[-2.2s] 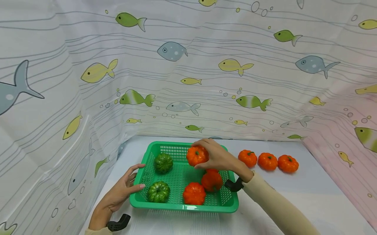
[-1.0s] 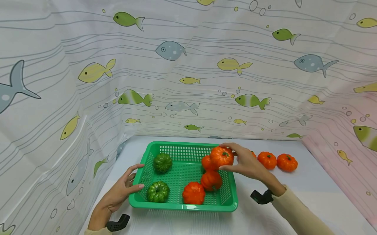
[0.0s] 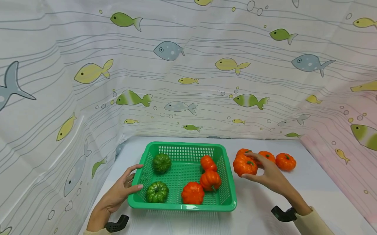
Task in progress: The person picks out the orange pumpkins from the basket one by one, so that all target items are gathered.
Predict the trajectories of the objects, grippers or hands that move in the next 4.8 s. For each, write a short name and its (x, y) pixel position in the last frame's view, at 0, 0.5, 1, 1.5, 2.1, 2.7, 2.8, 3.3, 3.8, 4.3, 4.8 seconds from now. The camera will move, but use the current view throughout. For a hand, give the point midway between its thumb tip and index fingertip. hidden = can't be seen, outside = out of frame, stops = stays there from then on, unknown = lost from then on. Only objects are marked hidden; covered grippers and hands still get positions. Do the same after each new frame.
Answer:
orange pumpkin: (245, 166) (250, 178) (253, 183) (254, 178) stops
right hand: (242, 166) (245, 177) (248, 181) (250, 176) (250, 175) (248, 160) (244, 158) (220, 156) (195, 167) (184, 184) (183, 195)

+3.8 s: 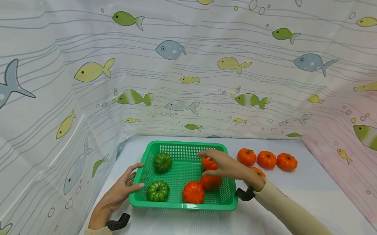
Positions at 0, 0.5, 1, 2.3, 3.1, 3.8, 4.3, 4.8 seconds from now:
orange pumpkin: (194, 193) (194, 193) (193, 193) (187, 189) (195, 192) (191, 177) (197, 167) (205, 165)
right hand: (197, 167) (185, 183) (184, 194) (180, 191) (186, 197) (182, 179) (188, 169) (196, 166)

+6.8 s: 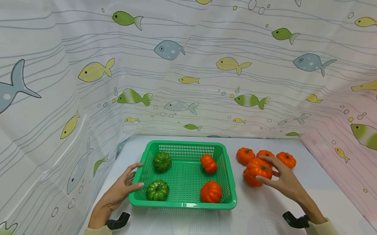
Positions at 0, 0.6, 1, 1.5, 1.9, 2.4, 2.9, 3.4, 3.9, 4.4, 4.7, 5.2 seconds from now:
orange pumpkin: (259, 170) (277, 173) (282, 175) (280, 177) (277, 178) stops
right hand: (256, 168) (274, 171) (280, 172) (278, 174) (274, 174) (273, 175) (275, 167) (258, 153) (235, 148) (211, 150) (200, 153) (197, 163)

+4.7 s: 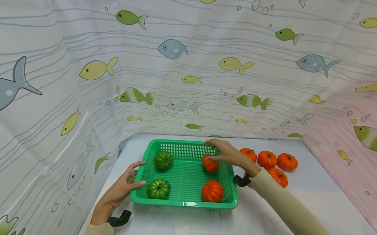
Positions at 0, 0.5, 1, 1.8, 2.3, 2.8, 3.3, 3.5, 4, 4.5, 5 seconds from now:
orange pumpkin: (210, 164) (210, 163) (211, 163) (209, 162) (206, 159) (207, 153) (218, 152) (223, 153) (236, 157) (253, 161) (270, 163)
right hand: (202, 152) (198, 162) (203, 168) (202, 162) (199, 157) (200, 153) (211, 151) (217, 152) (233, 155) (249, 157) (267, 162)

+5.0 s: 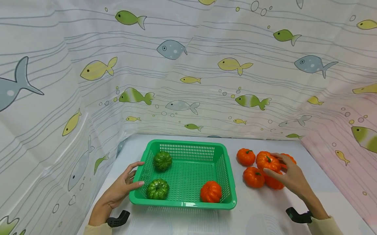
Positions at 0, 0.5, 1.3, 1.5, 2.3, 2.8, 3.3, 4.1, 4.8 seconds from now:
orange pumpkin: (268, 163) (285, 171) (301, 176) (300, 178) (295, 181) stops
right hand: (266, 162) (284, 168) (302, 172) (301, 174) (295, 177) (288, 167) (265, 155) (225, 152) (198, 169)

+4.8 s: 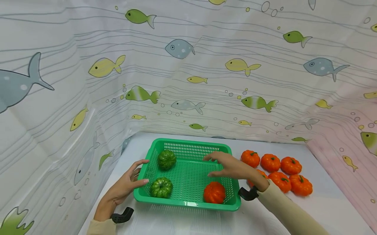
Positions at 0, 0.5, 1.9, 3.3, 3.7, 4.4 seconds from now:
orange pumpkin: (214, 193) (214, 193) (191, 178) (191, 174) (193, 169) (202, 166)
right hand: (202, 169) (206, 193) (186, 179) (185, 175) (186, 171) (196, 166)

